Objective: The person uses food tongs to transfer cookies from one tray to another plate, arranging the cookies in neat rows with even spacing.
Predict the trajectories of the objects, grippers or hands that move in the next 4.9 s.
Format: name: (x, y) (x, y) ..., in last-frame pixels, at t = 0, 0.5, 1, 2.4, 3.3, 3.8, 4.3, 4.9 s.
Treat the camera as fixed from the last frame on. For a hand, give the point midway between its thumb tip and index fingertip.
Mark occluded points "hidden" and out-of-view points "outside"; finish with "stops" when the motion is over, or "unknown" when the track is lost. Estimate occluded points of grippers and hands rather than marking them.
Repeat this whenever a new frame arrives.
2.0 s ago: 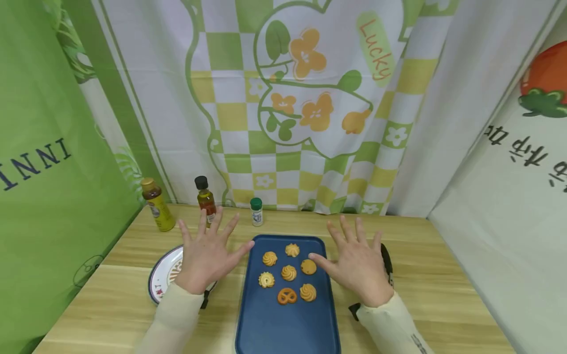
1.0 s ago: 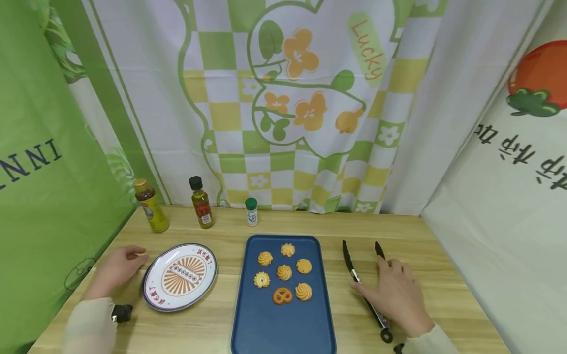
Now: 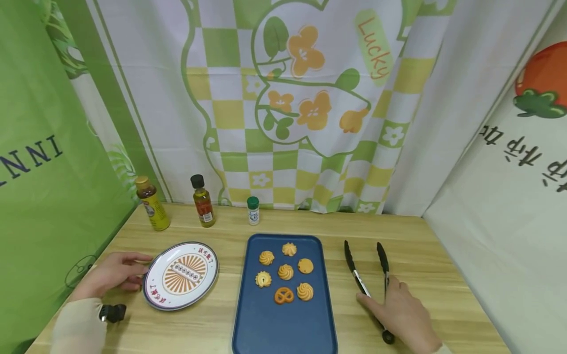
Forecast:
black and steel food tongs: (373, 289) (371, 284) (368, 284) (319, 268) (307, 269) stops
right hand: (378, 283) (377, 283) (377, 279) (334, 268) (323, 271) stops

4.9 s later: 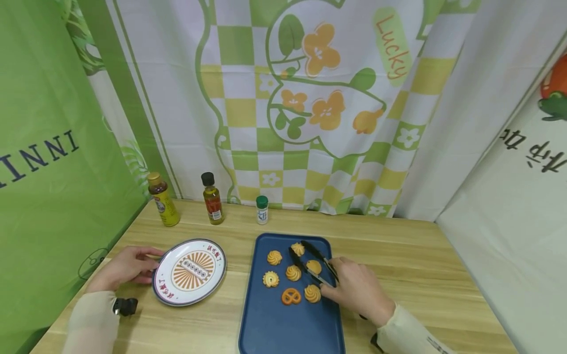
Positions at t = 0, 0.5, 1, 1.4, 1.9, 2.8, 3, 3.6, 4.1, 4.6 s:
black and steel food tongs: (324, 275) (325, 275) (324, 275) (320, 269) (295, 268) (235, 270) (228, 271) (209, 266) (207, 265) (212, 266)
pale scalloped cookie: (298, 250) (298, 249) (298, 248) (293, 241) (267, 239) (207, 252) (201, 255) (186, 252) stops
right hand: (329, 272) (331, 276) (329, 274) (323, 269) (300, 265) (244, 273) (238, 274) (221, 270) (218, 267) (224, 268)

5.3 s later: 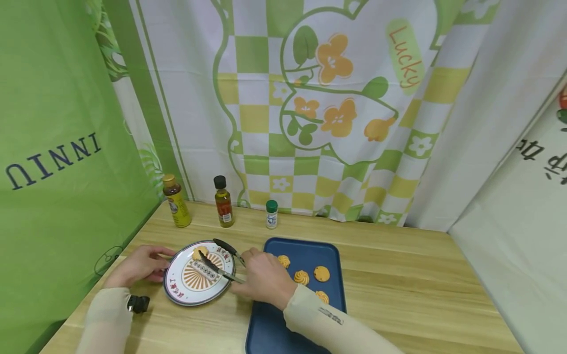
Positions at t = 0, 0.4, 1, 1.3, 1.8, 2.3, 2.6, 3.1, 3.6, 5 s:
black and steel food tongs: (236, 269) (254, 273) (284, 281) (295, 286) (310, 284) (313, 284) (314, 284) (314, 284) (311, 283) (254, 275)
golden swirl cookie: (283, 261) (283, 261) (283, 261) (283, 261) (283, 261) (283, 261) (284, 261) (284, 260) (282, 259) (226, 257)
right hand: (244, 270) (260, 274) (288, 281) (299, 285) (313, 283) (315, 285) (315, 283) (315, 284) (314, 282) (259, 276)

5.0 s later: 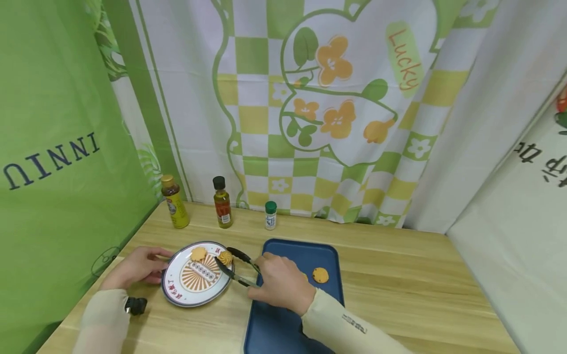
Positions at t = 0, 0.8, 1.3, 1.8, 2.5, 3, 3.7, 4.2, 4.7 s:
black and steel food tongs: (252, 276) (241, 275) (241, 275) (255, 275) (294, 289) (306, 311) (310, 314) (310, 314) (306, 309)
right hand: (258, 277) (249, 279) (248, 279) (261, 277) (297, 290) (307, 311) (314, 315) (313, 315) (308, 312)

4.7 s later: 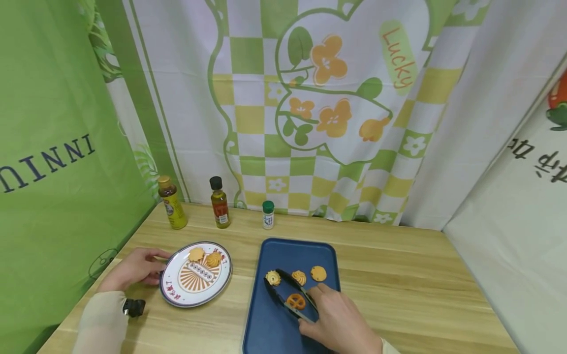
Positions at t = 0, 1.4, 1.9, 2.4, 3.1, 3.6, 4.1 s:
black and steel food tongs: (304, 307) (222, 287) (207, 284) (207, 285) (210, 288) (233, 298) (265, 306)
ridged cookie with center hole: (273, 278) (196, 265) (184, 265) stops
right hand: (306, 310) (232, 291) (216, 290) (215, 290) (219, 293) (241, 301) (265, 308)

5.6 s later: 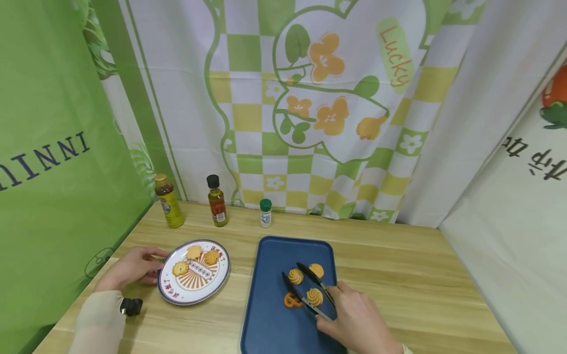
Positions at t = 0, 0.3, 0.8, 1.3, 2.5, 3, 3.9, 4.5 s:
black and steel food tongs: (323, 304) (324, 304) (324, 304) (325, 303) (297, 296) (277, 294) (235, 291) (224, 289)
golden swirl cookie: (295, 276) (295, 276) (295, 275) (296, 275) (269, 267) (248, 266) (208, 269) (199, 267)
right hand: (323, 303) (326, 304) (328, 306) (327, 307) (298, 299) (279, 296) (242, 298) (232, 293)

